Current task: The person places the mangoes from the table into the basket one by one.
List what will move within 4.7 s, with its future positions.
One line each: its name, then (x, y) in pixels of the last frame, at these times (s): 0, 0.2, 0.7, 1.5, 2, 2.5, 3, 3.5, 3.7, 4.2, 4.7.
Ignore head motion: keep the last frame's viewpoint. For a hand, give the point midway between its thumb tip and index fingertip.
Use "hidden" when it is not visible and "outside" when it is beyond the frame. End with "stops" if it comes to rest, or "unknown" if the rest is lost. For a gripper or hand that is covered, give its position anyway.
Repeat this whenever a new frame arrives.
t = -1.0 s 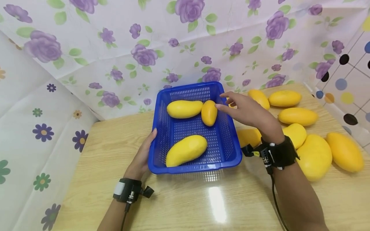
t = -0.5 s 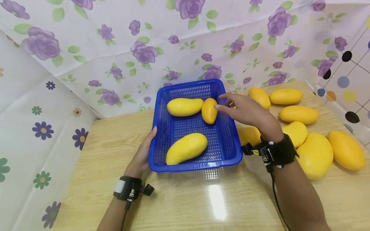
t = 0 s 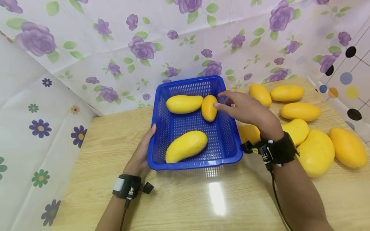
plump orange-yellow mango: (261, 94) (261, 94) (261, 94) (261, 94) (261, 94) (261, 94) (259, 92) (257, 92) (258, 93) (254, 97) (254, 101)
right hand: (214, 100) (213, 101) (225, 99) (243, 89) (248, 82) (251, 82) (250, 90) (248, 91) (248, 92) (249, 95) (249, 98)

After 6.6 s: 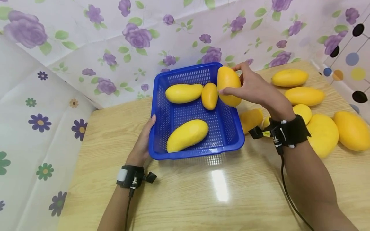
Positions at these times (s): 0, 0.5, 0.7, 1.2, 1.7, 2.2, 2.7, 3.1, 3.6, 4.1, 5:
plump orange-yellow mango: (229, 86) (220, 98) (218, 106) (215, 118) (215, 123) (217, 126) stops
right hand: (223, 81) (212, 92) (210, 102) (210, 115) (207, 120) (213, 123) (211, 117) (211, 116) (210, 115) (211, 109) (231, 90)

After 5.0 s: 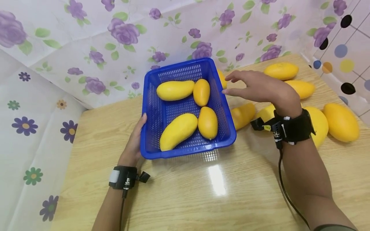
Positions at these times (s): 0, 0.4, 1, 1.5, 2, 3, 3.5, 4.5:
oblong orange-yellow mango: (299, 89) (299, 89) (299, 89) (299, 89) (299, 89) (286, 93) (279, 94) (271, 79)
right hand: (221, 86) (241, 73) (270, 68) (284, 67) (279, 79) (271, 89) (269, 87) (262, 77)

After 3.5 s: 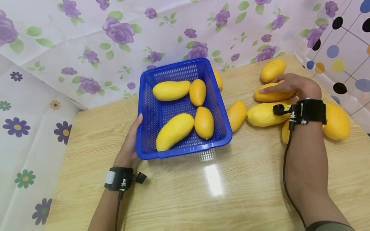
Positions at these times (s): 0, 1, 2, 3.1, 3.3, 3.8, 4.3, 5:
oblong orange-yellow mango: (273, 93) (266, 79) (262, 76) (255, 76) (254, 77) (252, 77) (245, 80) (239, 82)
right hand: (264, 87) (257, 77) (253, 75) (245, 76) (244, 77) (242, 79) (236, 81) (229, 84)

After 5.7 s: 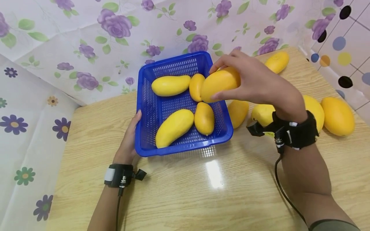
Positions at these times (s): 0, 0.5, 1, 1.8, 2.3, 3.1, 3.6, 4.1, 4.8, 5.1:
oblong orange-yellow mango: (220, 85) (202, 92) (194, 99) (195, 101) (191, 99) (184, 105) stops
right hand: (210, 87) (192, 94) (185, 100) (188, 98) (189, 94) (188, 93) (190, 92) (191, 93) (194, 91) (194, 90)

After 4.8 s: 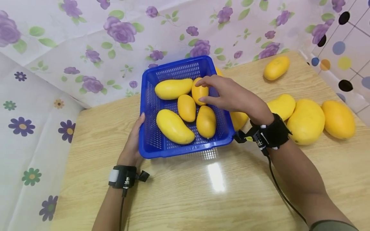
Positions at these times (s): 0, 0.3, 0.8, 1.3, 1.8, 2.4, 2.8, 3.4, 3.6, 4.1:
small orange-yellow mango: (239, 119) (239, 119) (239, 119) (239, 119) (239, 119) (239, 119) (239, 119) (236, 119) (237, 118) (232, 116)
right hand: (196, 94) (197, 94) (201, 91) (209, 86) (223, 82) (229, 85) (229, 98) (227, 118) (227, 120) (222, 116)

